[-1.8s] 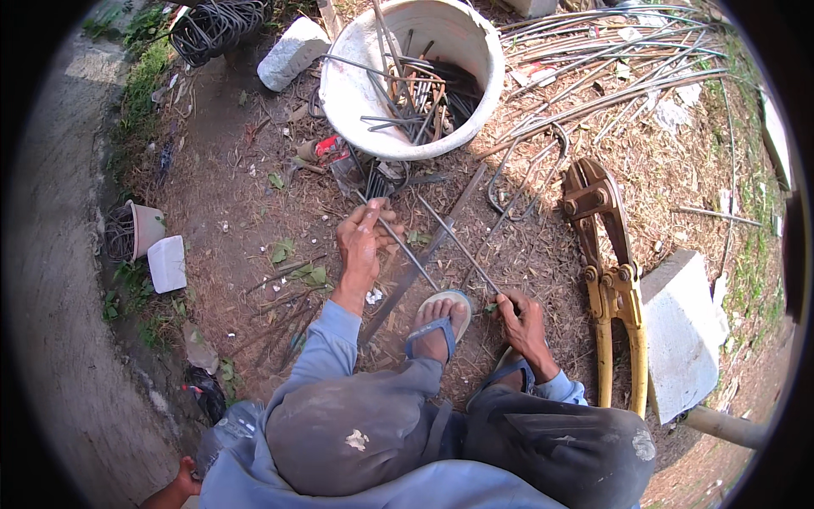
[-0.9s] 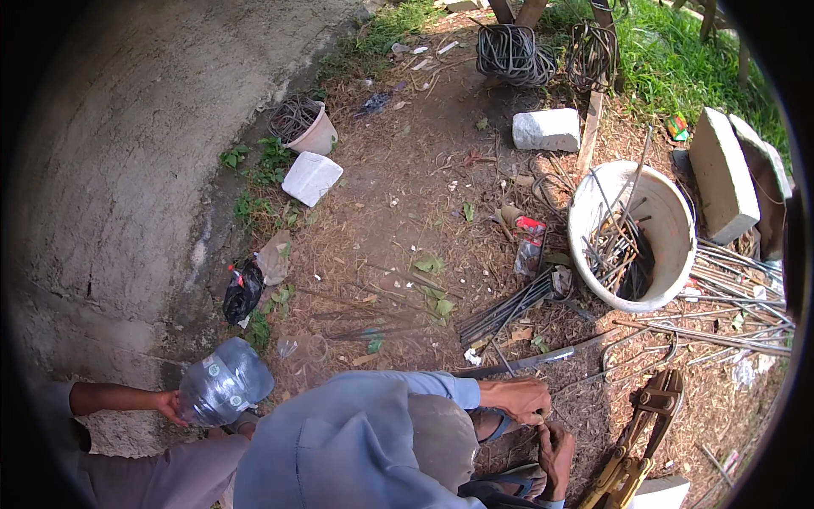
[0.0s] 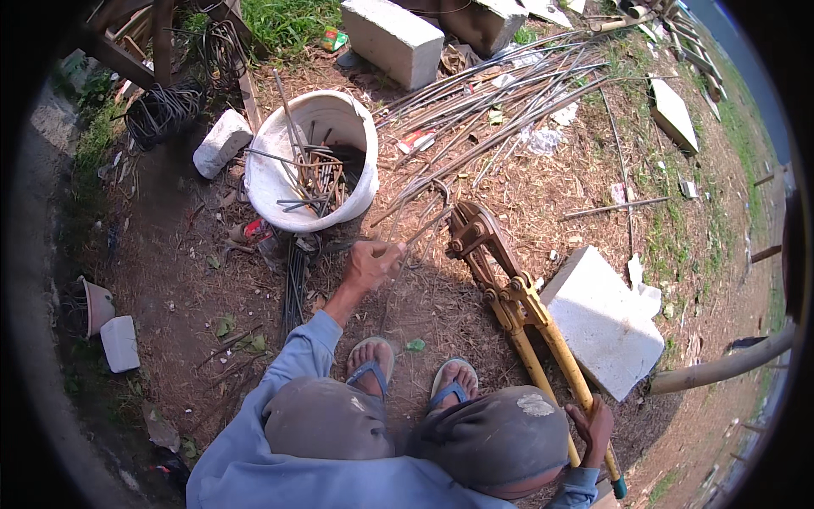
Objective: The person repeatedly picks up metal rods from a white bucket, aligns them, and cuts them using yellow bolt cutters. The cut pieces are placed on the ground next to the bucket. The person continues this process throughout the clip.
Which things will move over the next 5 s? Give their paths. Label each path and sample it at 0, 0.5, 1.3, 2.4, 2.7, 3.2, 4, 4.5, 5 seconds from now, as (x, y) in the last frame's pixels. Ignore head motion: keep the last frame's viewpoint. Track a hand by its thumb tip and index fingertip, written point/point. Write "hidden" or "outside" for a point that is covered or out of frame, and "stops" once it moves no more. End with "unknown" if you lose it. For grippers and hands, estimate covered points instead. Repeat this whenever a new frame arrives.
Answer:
yellow bolt cutters: (519, 305) (512, 323) (516, 309) (516, 325) (519, 326) (551, 358) (576, 397) (548, 407) (482, 381)
short metal rod: (410, 241) (429, 234) (462, 238) (449, 260) (422, 273) (422, 273) hidden hidden hidden
left hand: (405, 245)/(399, 261) (426, 231)/(425, 247) (453, 241)/(446, 249) (448, 245)/(442, 254) (413, 200)/(436, 224) (555, 362)/(582, 338) (585, 478)/(586, 458) (550, 465)/(555, 448) (517, 450)/(521, 439)
right hand: (574, 404)/(593, 399) (568, 452)/(587, 438) (655, 452)/(684, 400) (626, 466)/(657, 425) outside/(701, 484) unknown

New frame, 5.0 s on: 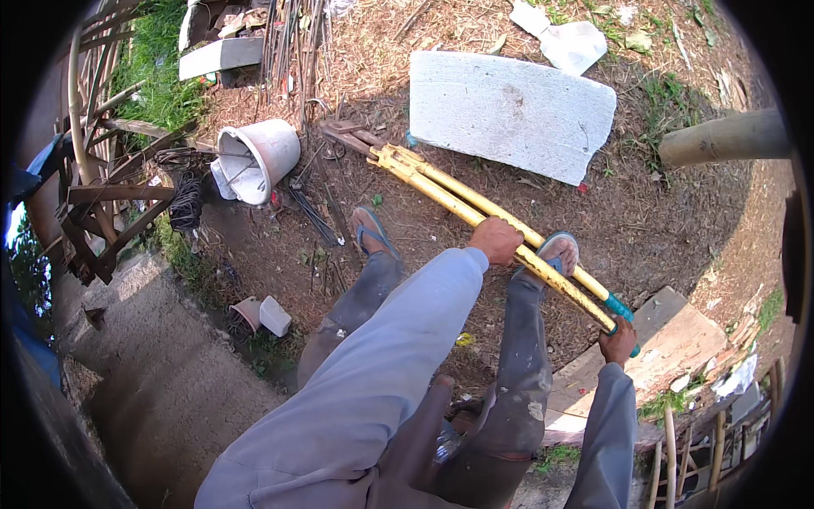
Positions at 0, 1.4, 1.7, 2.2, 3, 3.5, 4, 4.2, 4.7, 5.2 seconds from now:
yellow bolt cutters: (458, 197) (454, 149) (394, 150) stops
bundle of short metal rods: (312, 214) (312, 214) (312, 214) (312, 214) (311, 214) (308, 226) (330, 206) (331, 208) (330, 203) (325, 204)
short metal rod: hidden (363, 246) (340, 243) (353, 222) hidden hidden hidden hidden hidden hidden
left hand: (502, 257)/(506, 244) (316, 231)/(322, 232) (312, 237)/(316, 238) (320, 226)/(319, 231) (326, 210)/(315, 214) (314, 211)/(319, 212) (332, 199)/(333, 194) (334, 199)/(333, 195) (326, 198)/(331, 194) (326, 199)/(332, 196)
right hand: (601, 331)/(614, 321) (485, 187)/(512, 178) (404, 127)/(420, 122) (367, 75)/(382, 80) (237, 187)/(237, 173) (319, 231)/(323, 213) (345, 198)/(354, 197) (346, 202)/(353, 204) (347, 198)/(352, 193) (336, 202)/(343, 198)

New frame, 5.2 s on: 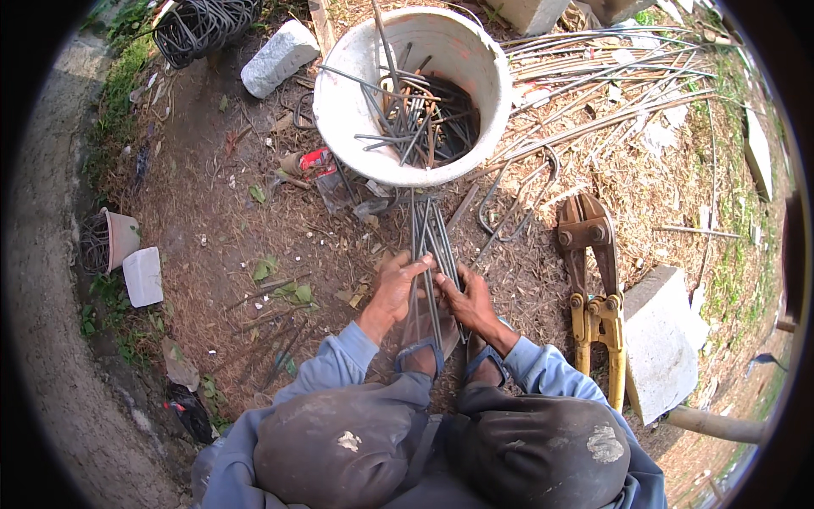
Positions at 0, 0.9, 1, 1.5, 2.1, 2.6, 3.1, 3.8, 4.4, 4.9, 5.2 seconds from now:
bundle of short metal rods: (434, 270) (447, 260) (448, 261) (451, 269) (319, 261) (280, 246) (332, 250) (356, 278) (365, 238) (398, 258) (417, 254)
left hand: (429, 258)/(429, 257) (436, 260)/(441, 257) (436, 260)/(442, 257) (432, 253)/(450, 258) (299, 228)/(316, 249) (281, 219)/(290, 233) (340, 223)/(351, 254) (390, 249)/(383, 282) (392, 214)/(390, 254) (415, 238)/(417, 260) (432, 259)/(442, 258)
right hand: (438, 276)/(440, 276) (441, 274)/(441, 267) (440, 275)/(441, 268) (446, 283)/(453, 280) (415, 299)/(421, 255) (424, 298)/(426, 274) (396, 308)/(404, 253) (409, 286)/(423, 237) (421, 284)/(429, 247) (420, 313)/(420, 297) (424, 313)/(423, 294)

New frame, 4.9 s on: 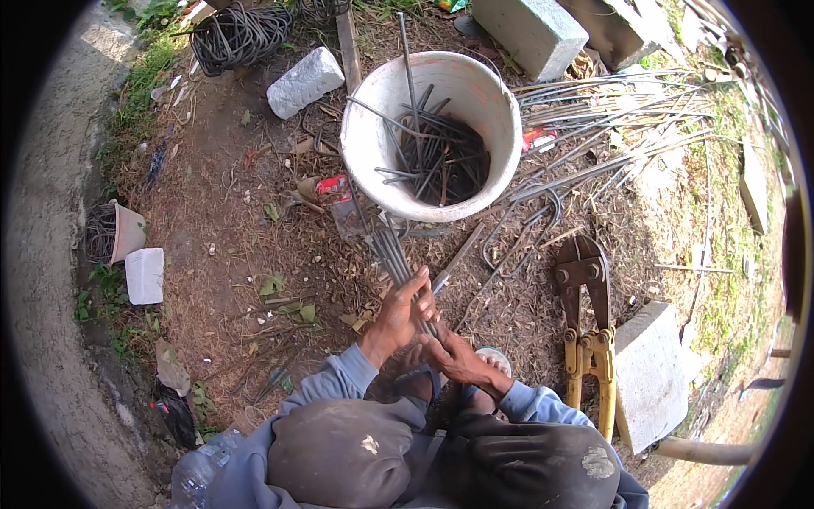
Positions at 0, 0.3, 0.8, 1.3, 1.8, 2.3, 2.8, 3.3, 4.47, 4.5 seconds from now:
bundle of short metal rods: (407, 286) (425, 284) (427, 290) (424, 300) (429, 296) (457, 289) (443, 312) (401, 303) (365, 261) (365, 261)
left hand: (424, 269)/(423, 290) (437, 290)/(446, 290) (435, 299)/(447, 299) (427, 292)/(447, 284) (432, 295)/(445, 288) (446, 314)/(454, 315) (439, 330)/(447, 331) (407, 306)/(412, 309) (489, 303)/(479, 313) (493, 300)/(482, 311)
right hand: (422, 340)/(422, 326) (426, 340)/(425, 323) (426, 351)/(426, 349) (441, 348)/(438, 354) (432, 349)/(436, 350) (488, 285)/(482, 281) (489, 281)/(486, 281) (482, 285)/(481, 291) (584, 383)/(601, 381) (592, 399)/(609, 398)

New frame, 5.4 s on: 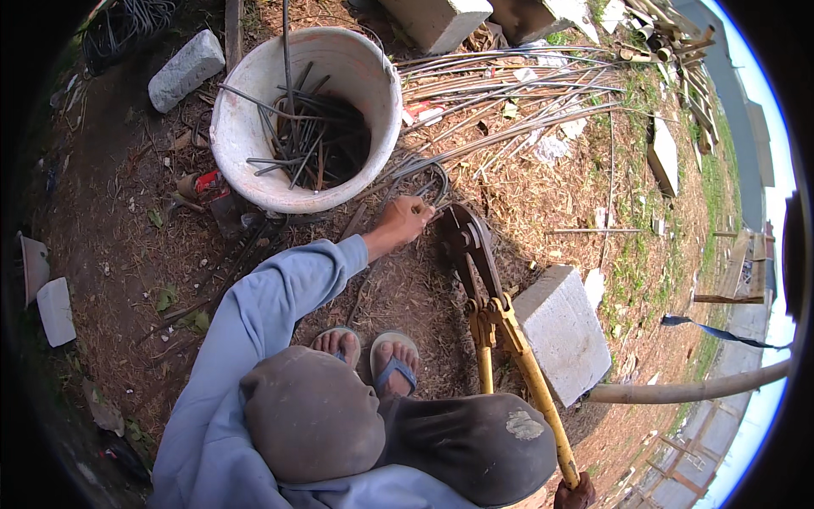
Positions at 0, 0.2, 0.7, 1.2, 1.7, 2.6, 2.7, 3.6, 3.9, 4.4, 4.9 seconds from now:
yellow bolt cutters: (496, 324) (501, 324) (508, 315) (507, 305) (509, 292) (508, 351) (502, 361) (522, 378) (519, 391) (553, 415) (488, 405)
short metal rod: (425, 211) (431, 205) (442, 215) (442, 211) (440, 208) (432, 213) (433, 218) hidden hidden hidden hidden
left hand: (436, 210)/(422, 222) (440, 205)/(429, 216) (445, 221)/(441, 229) (446, 215)/(445, 216) (438, 211)/(438, 212) (423, 207)/(423, 208) (421, 212)/(420, 212) (393, 227)/(394, 205) (521, 373)/(479, 372) (536, 414)/(525, 423) (486, 402)/(479, 407)
right hand: (558, 479)/(570, 476) (602, 489)/(611, 489) (660, 487)/(680, 478) (676, 492)/(700, 470) (715, 449)/(739, 419) unknown

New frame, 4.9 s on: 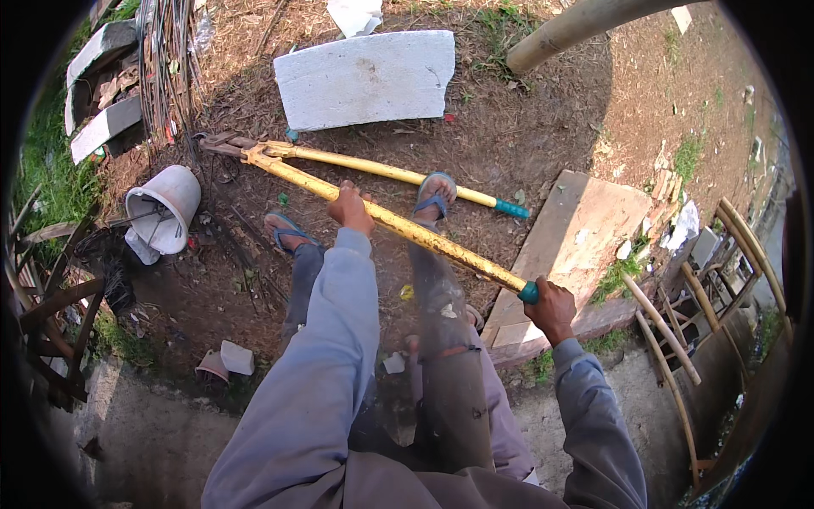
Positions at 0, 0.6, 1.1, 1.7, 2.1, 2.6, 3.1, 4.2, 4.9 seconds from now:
yellow bolt cutters: (350, 182) (338, 172) (327, 155) (340, 111) (269, 145) stops
short metal rod: hidden hidden (217, 168) (219, 165) (228, 166) (225, 186) (229, 220) stops
left hand: (348, 180)/(350, 186) (359, 165)/(360, 179) (350, 181)/(350, 182) (224, 179)/(217, 171) (231, 176)/(228, 173) (232, 200)/(229, 196) (239, 216)/(237, 213) stops
right hand: (530, 300)/(537, 290) (517, 238)/(517, 225) (390, 195)/(399, 172) (388, 144)/(403, 131) (214, 125)/(214, 115) (231, 105)/(223, 102) (242, 112)/(227, 106) (246, 112)/(228, 110) (241, 127)/(257, 107)

